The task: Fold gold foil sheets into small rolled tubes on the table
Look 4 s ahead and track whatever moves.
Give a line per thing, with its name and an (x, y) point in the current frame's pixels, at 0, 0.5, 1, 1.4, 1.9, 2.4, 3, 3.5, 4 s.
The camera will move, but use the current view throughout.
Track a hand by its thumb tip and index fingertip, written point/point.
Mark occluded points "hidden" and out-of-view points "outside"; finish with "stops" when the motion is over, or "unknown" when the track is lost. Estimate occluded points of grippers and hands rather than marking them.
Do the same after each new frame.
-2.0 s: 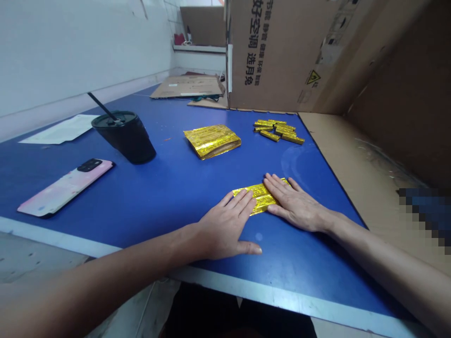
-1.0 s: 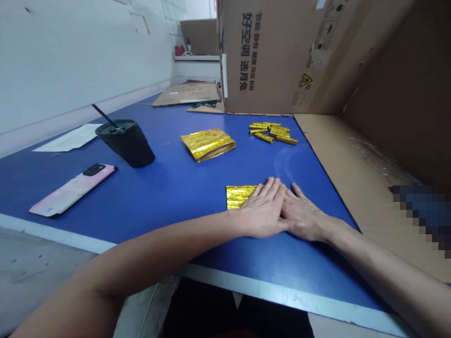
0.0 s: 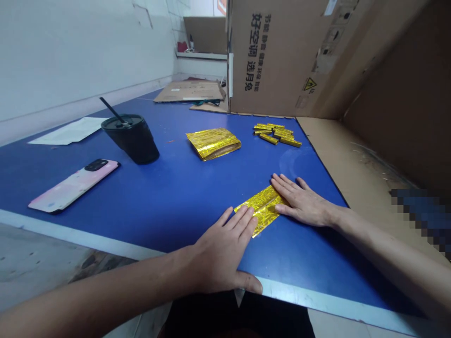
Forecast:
folded gold foil sheet: (262, 209) (266, 203) (263, 205) (258, 193) (257, 190) (260, 192) (260, 191) (274, 202) (279, 202)
left hand: (265, 297)/(258, 222) (266, 298)/(260, 222) (254, 282)/(253, 219) (245, 230)/(246, 193) (300, 233)/(274, 188) (264, 229)/(248, 188) (265, 228)/(250, 188) (287, 267)/(269, 222) (289, 248)/(270, 229)
right hand: (273, 206)/(269, 179) (251, 229)/(245, 194) (274, 187)/(272, 173) (277, 184)/(279, 170) (278, 184)/(281, 171) (279, 183)/(283, 169) (268, 211)/(269, 185) (283, 193)/(272, 182) (287, 191)/(281, 180)

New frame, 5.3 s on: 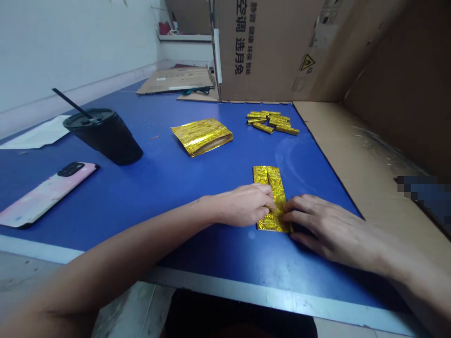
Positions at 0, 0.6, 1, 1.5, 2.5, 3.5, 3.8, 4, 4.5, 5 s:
left hand: (268, 209)/(278, 213) (281, 243)/(272, 216) (269, 221)/(269, 219) (274, 227)/(270, 217) (268, 202)/(266, 210) (266, 203)/(261, 206) (263, 203)/(258, 207) (260, 203)/(258, 205) (258, 203)/(269, 191) (259, 207)/(273, 202)
right hand: (294, 233)/(281, 225) (294, 229)/(289, 233) (295, 229)/(285, 229) (297, 213)/(293, 218) (286, 202)/(287, 208) (286, 202)/(292, 207) (285, 202)/(288, 207) (284, 202)/(286, 201) (284, 200)/(286, 198) (283, 200)/(284, 198)

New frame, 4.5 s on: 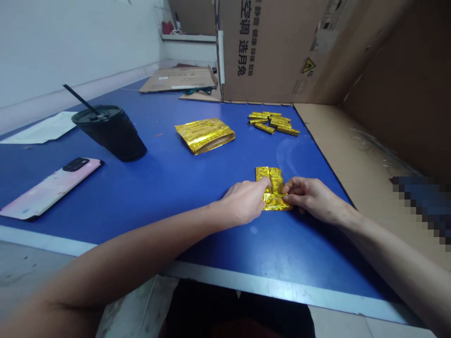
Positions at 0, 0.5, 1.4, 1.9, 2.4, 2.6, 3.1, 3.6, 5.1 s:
left hand: (259, 200)/(269, 189) (260, 204)/(273, 199) (260, 207)/(273, 199) (261, 206)/(275, 197) (262, 207)/(276, 196) (261, 205)/(276, 196) (258, 200)/(268, 187) (267, 207)/(267, 199) (283, 253)/(277, 208)
right hand: (284, 198)/(286, 196) (283, 198)/(284, 195) (289, 201)/(284, 202) (293, 206)/(288, 206) (282, 219)/(288, 211) (283, 219)/(288, 210) (282, 220)/(287, 211) (283, 221)/(290, 213) (288, 217)/(291, 215)

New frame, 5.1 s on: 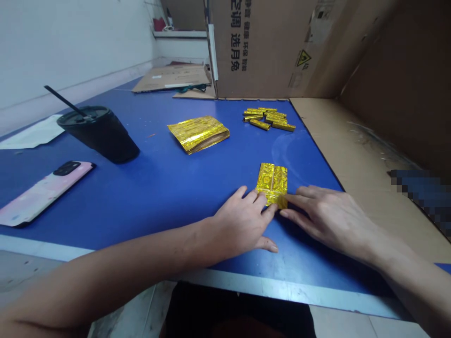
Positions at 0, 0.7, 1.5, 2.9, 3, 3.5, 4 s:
folded gold foil sheet: (272, 185) (272, 182) (276, 186) (274, 211) (274, 211) (269, 206) (268, 206)
left hand: (279, 252)/(273, 206) (269, 232)/(264, 200) (268, 228)/(261, 198) (258, 211)/(258, 200) (257, 215)/(260, 200) (251, 220)/(260, 195) (261, 244)/(258, 202)
right hand: (284, 215)/(287, 213) (279, 230)/(267, 203) (273, 244)/(262, 213) (283, 218)/(279, 209) (285, 216)/(278, 207) (297, 220)/(279, 209) (291, 229)/(281, 216)

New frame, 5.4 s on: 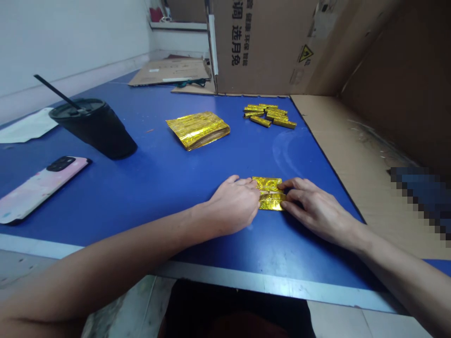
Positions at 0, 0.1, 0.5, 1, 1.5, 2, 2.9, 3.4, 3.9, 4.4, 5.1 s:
left hand: (258, 202)/(255, 197) (258, 203)/(255, 197) (258, 203)/(256, 197) (258, 203)/(257, 195) (257, 203)/(257, 194) (255, 205)/(265, 195) (258, 206)/(268, 197) (260, 206)/(272, 198) (254, 215)/(266, 210) (241, 215)/(258, 210) (260, 256)/(272, 221)
right hand: (286, 202)/(284, 207) (285, 202)/(285, 208) (284, 202)/(288, 211) (284, 202)/(287, 211) (282, 201)/(285, 208) (283, 202)/(286, 209) (287, 203)/(279, 201) (283, 205)/(277, 204) (280, 207)/(276, 203) (282, 204)/(278, 206) (288, 201)/(276, 196)

